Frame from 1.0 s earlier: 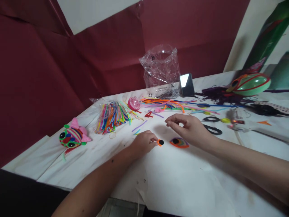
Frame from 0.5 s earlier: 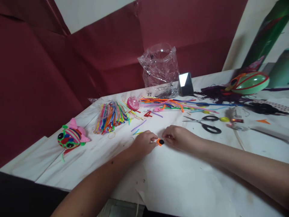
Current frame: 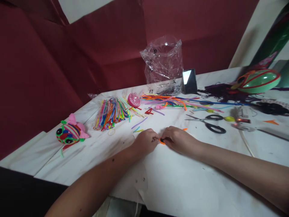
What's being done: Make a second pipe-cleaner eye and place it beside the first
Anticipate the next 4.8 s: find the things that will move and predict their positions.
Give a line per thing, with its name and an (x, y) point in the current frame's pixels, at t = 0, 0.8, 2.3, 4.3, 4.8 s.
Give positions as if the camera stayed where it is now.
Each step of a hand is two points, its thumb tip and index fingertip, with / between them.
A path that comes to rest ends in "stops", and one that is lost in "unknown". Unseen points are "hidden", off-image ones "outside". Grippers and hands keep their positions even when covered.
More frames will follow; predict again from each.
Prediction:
short orange pipe-cleaner piece: (161, 143) (160, 142) (161, 140) (152, 133) (154, 136)
white hot glue gun: (243, 119) (243, 119) (243, 119) (244, 117) (254, 118)
left hand: (158, 142)/(161, 142) (152, 138)/(158, 136) (162, 143)/(162, 138) (147, 134)/(147, 139) (145, 134)/(150, 134)
right hand: (166, 139)/(161, 142) (172, 127)/(166, 127) (168, 140)/(162, 141) (261, 126)/(262, 123) (262, 126)/(268, 128)

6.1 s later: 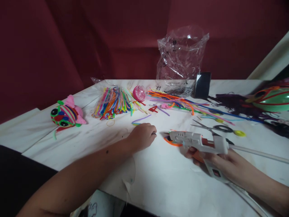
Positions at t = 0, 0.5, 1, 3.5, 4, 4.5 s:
white hot glue gun: (201, 145) (189, 144) (184, 144) (184, 143) (195, 139) (226, 128)
left hand: (155, 135)/(155, 136) (148, 131)/(152, 132) stops
right hand: (200, 155)/(193, 156) (188, 152)/(186, 160) (184, 153)/(185, 161) (185, 150)/(188, 163) (190, 147)/(186, 156) (215, 134)/(203, 133)

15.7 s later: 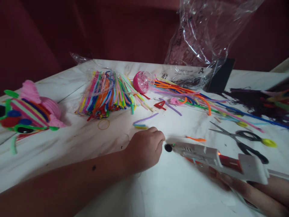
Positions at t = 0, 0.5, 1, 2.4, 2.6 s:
white hot glue gun: hidden (221, 159) (224, 158) (231, 150) (228, 153)
left hand: (160, 141)/(163, 145) (160, 140)/(162, 145) (159, 137)/(162, 142) (154, 139)/(156, 139) (158, 137)/(161, 140)

